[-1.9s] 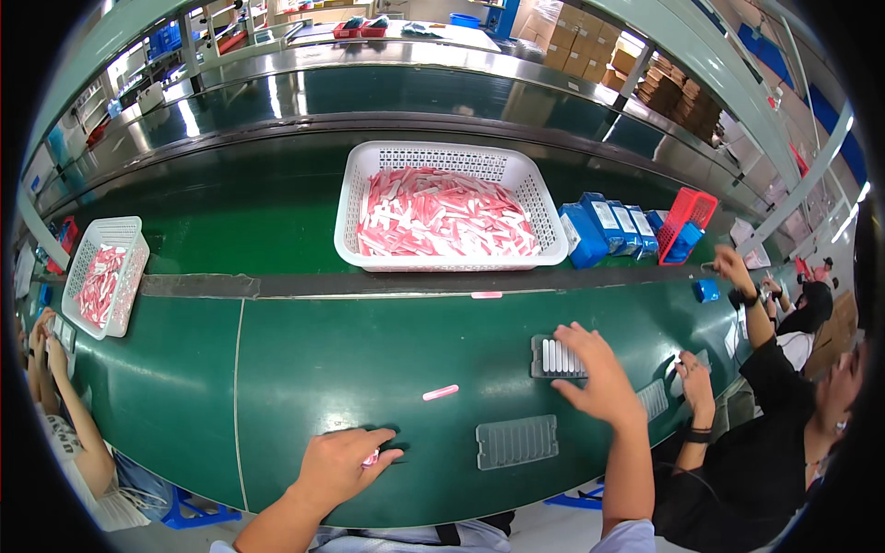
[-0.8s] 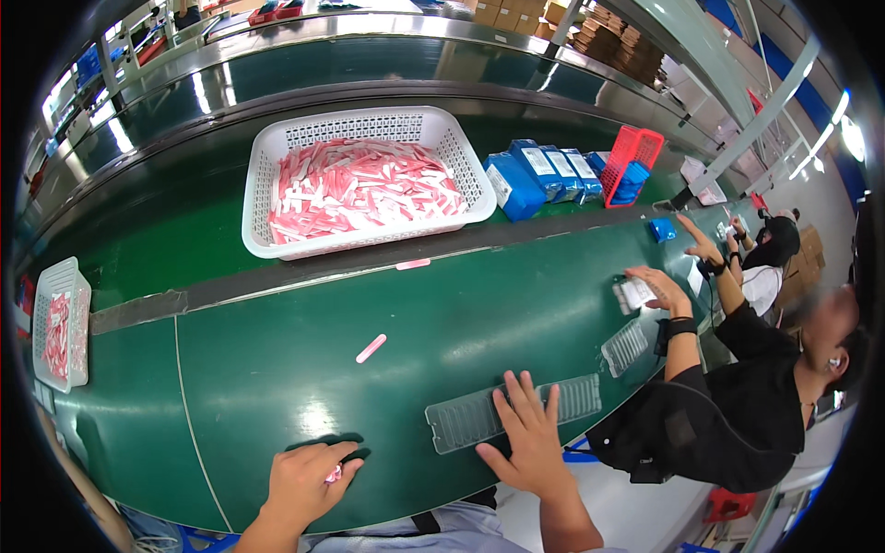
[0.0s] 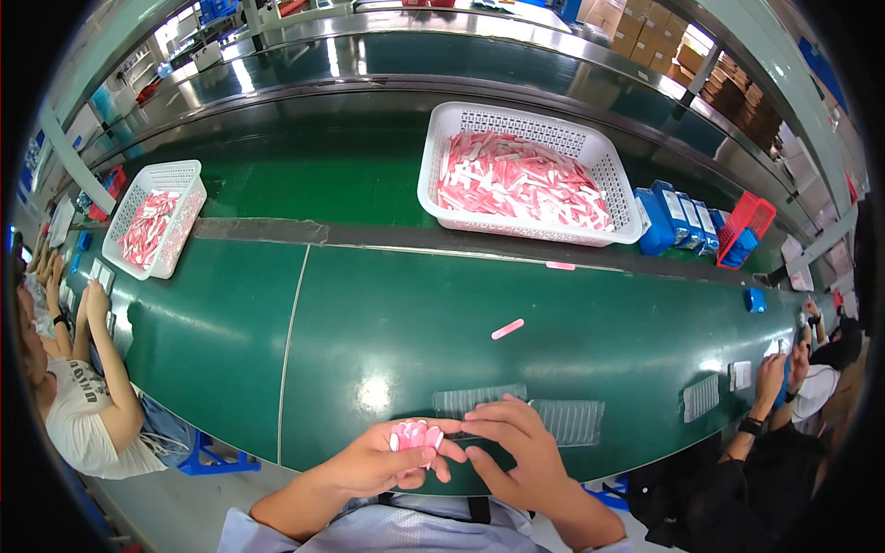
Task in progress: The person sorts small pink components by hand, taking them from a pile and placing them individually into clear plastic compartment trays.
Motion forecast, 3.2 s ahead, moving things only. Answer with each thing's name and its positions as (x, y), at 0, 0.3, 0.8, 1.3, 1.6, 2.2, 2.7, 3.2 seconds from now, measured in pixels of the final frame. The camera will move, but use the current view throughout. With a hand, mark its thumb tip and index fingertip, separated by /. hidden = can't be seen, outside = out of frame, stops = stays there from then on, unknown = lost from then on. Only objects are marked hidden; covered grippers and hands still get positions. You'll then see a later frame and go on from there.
bunch of pink and white components: (415, 438) (415, 453) (408, 449) (408, 448) (401, 447) (389, 447) (395, 447) (399, 446)
small pink and white stick: hidden hidden (424, 446) (428, 445) (434, 439) (451, 409) (443, 412) (455, 412)
left hand: (430, 449)/(454, 425) (430, 470)/(458, 453) (427, 463)/(453, 450) (429, 450)/(453, 439) (422, 451)/(445, 439) (408, 455)/(429, 444) (413, 456)/(435, 445) (418, 456)/(438, 444)
right hand: (473, 450)/(474, 416) (445, 462)/(437, 438) (445, 444)/(439, 434) (441, 449)/(443, 439) (458, 431)/(456, 427) (472, 396)/(470, 398) (460, 403)/(462, 401) (469, 406)/(458, 399)

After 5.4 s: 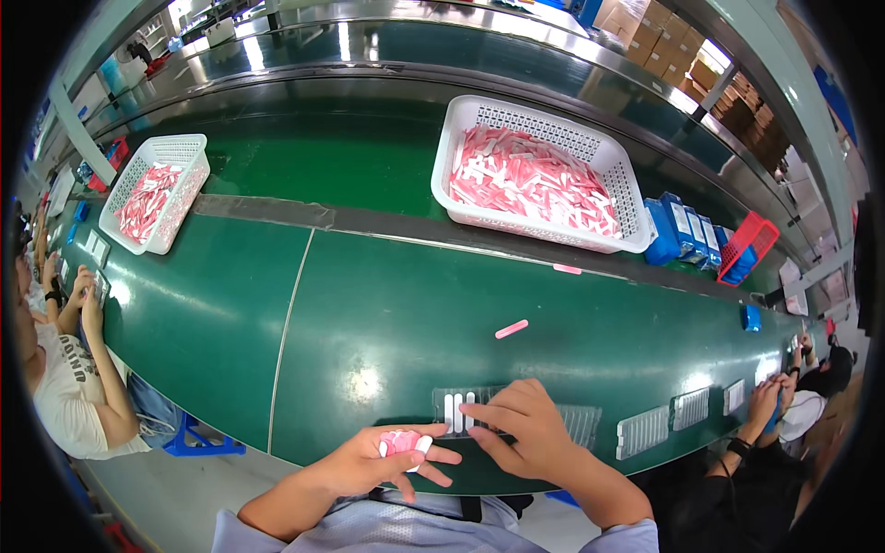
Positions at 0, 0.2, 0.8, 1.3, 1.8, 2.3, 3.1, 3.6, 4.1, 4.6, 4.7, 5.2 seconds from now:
bunch of pink and white components: (402, 445) (418, 451) (430, 463) (428, 464) (429, 475) (430, 453) (421, 452) (406, 435) (423, 453) (422, 441) stops
left hand: (424, 453)/(445, 430) (440, 462)/(458, 423) (440, 476)/(468, 465) (442, 478)/(469, 465) (443, 489)/(469, 492) (444, 465)/(468, 443) (447, 461)/(468, 457) (423, 436)/(446, 427) (448, 461)/(469, 457) (441, 442)/(463, 438) (442, 443)/(465, 440) (441, 450)/(464, 447)
right hand: (467, 441)/(467, 423) (453, 460)/(445, 453) (468, 470)/(459, 457) (475, 469)/(469, 461) (478, 478)/(464, 477) (471, 460)/(457, 445) (466, 452)/(458, 440) (480, 441)/(478, 426) (491, 438)/(487, 427) (491, 406)/(482, 370) (491, 418)/(484, 384) (500, 430)/(506, 425)

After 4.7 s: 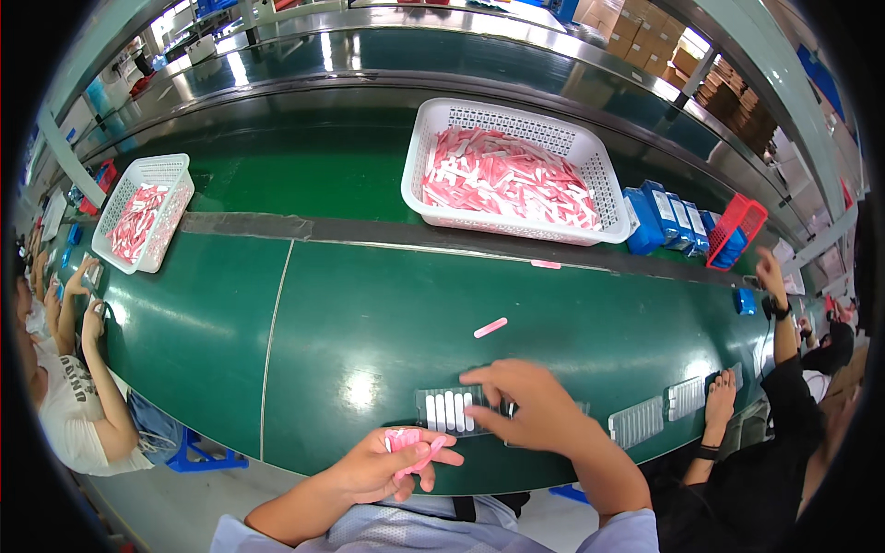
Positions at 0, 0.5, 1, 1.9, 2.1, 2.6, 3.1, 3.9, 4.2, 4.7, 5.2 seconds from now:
bunch of pink and white components: (408, 445) (407, 448) (426, 459) (425, 464) (408, 455) (428, 459) (404, 460) (401, 425) (403, 427) (427, 446) (482, 407)
clear plastic compartment tray: (462, 411) (462, 411) (462, 411) (462, 411) (462, 411) (462, 411) (463, 410) (538, 351) (607, 323) (628, 353) (628, 353)
clear plastic compartment tray: (546, 424) (546, 424) (546, 424) (546, 424) (546, 424) (546, 424) (546, 424) (546, 424) (546, 424) (546, 424) (525, 432)
clear plastic compartment tray: (636, 422) (636, 422) (636, 422) (636, 422) (636, 422) (636, 422) (636, 422) (636, 422) (636, 422) (636, 422) (583, 399)
small pink and white stick: (430, 412) (430, 412) (430, 412) (430, 412) (430, 412) (430, 412) (430, 412) (511, 346) (592, 307) (612, 346) (612, 346)
left hand: (426, 444)/(451, 440) (426, 451)/(451, 447) (448, 469)/(470, 465) (447, 474)/(469, 473) (437, 465)/(456, 450) (429, 463)/(457, 420) (415, 468)/(439, 423) (423, 431)/(434, 398) (424, 435)/(442, 407) (448, 451)/(463, 417) (490, 415)/(515, 380)
right hand: (474, 417)/(464, 384) (486, 429)/(490, 424) (472, 460)/(469, 448) (497, 444)/(496, 433) (517, 420)/(518, 410) (497, 438)/(497, 415) (502, 445)/(499, 415) (550, 378)/(555, 319) (607, 355)/(627, 311) (593, 456)/(632, 408) (513, 457)/(537, 400)

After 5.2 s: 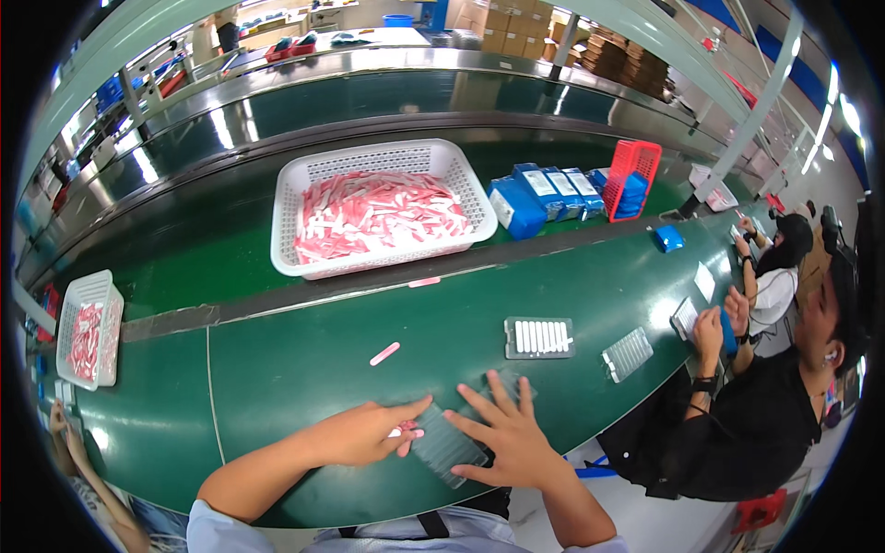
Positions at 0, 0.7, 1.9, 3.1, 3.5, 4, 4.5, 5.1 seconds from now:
bunch of pink and white components: (405, 431) (376, 507) (305, 474) (333, 476) (331, 473) (337, 474) (350, 475) (345, 473)
clear plastic compartment tray: (447, 444) (433, 465) (390, 431) stops
clear plastic compartment tray: (498, 397) (493, 412) (469, 399) stops
small pink and white stick: hidden hidden (337, 450) (357, 436) stops
left hand: (413, 436)/(429, 398) (388, 510)/(385, 472) (329, 476)/(342, 459) (346, 482)/(363, 465) (345, 476)/(362, 459) (354, 480)/(369, 462) (362, 482)/(379, 463) (361, 480)/(376, 461)
right hand: (458, 468)/(460, 410) (449, 484)/(455, 431) (357, 454)/(360, 445) (385, 443)/(383, 432) (388, 467)/(378, 443) (396, 429)/(395, 424) (375, 459)/(364, 438) (403, 431)/(384, 413)

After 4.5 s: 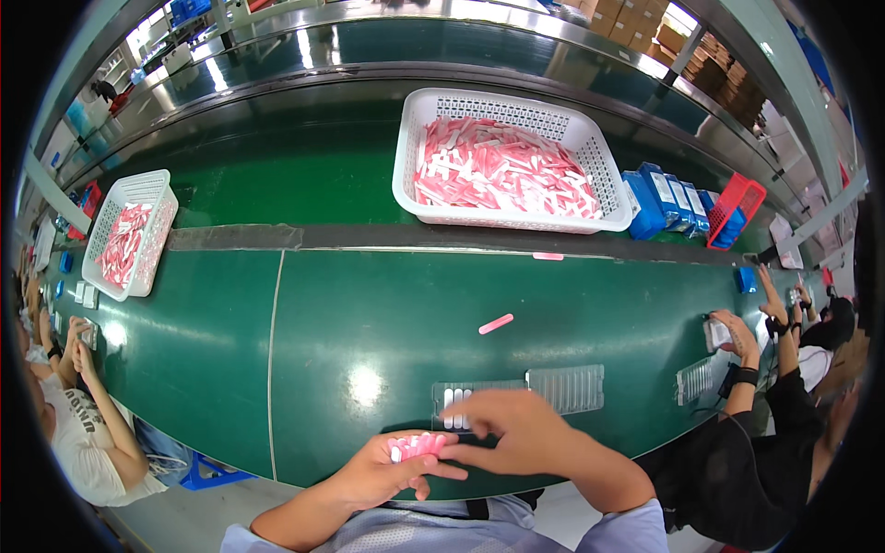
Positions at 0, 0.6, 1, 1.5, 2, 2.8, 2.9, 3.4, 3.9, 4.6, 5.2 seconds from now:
bunch of pink and white components: (419, 447) (412, 443) (422, 450) (403, 442) (400, 450) (432, 459) (424, 459) (425, 457) (439, 462) (428, 463) (443, 458)
left hand: (434, 458)/(452, 437) (432, 454)/(448, 434) (441, 458)/(459, 437) (424, 457)/(440, 430) (410, 454)/(438, 433) (446, 466)/(473, 449) (440, 464)/(467, 447) (439, 462)/(467, 446) (451, 468)/(480, 452) (444, 468)/(473, 451) (463, 471)/(485, 455)
right hand: (459, 437)/(453, 412) (489, 409)/(474, 386) (466, 442)/(463, 428) (523, 421)/(515, 412) (516, 404)/(516, 395) (477, 442)/(474, 430) (512, 411)/(510, 404) (501, 393)/(499, 374) (473, 449)/(472, 429) (514, 406)/(504, 373) (479, 459)/(478, 441)

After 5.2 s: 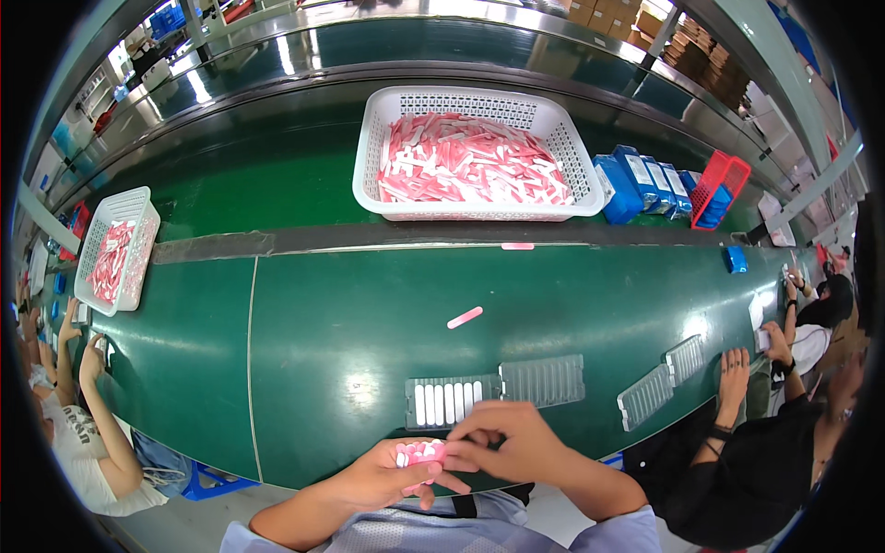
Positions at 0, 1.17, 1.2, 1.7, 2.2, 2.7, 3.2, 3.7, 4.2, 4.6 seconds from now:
bunch of pink and white components: (420, 455) (396, 448) (395, 447) (392, 459) (398, 455) (404, 440) (407, 459) (377, 457) (379, 451) (404, 463)
clear plastic compartment tray: (454, 402) (454, 402) (454, 402) (454, 403) (513, 316) (575, 312) stops
clear plastic compartment tray: (542, 382) (542, 382) (542, 382) (542, 382) (542, 382) (538, 387) (470, 436) (471, 443) (463, 425) (465, 421)
small pink and white stick: (420, 405) (420, 405) (420, 405) (420, 405) (492, 314) (556, 310) stops
left hand: (440, 468)/(464, 451) (416, 457)/(436, 439) (415, 459)/(436, 440) (411, 469)/(435, 452) (414, 466)/(439, 449) (420, 454)/(443, 425) (420, 469)/(448, 447) (396, 471)/(420, 445) (396, 459)/(422, 436) (416, 482)/(446, 456)
right hand: (454, 455)/(453, 437) (483, 404)/(482, 372) (478, 417)/(473, 382) (467, 432)/(446, 391) (533, 345)/(524, 280) (538, 416)/(540, 356) (448, 461)/(441, 428) (466, 467)/(459, 451) (451, 450)/(446, 430) (446, 450)/(443, 431)

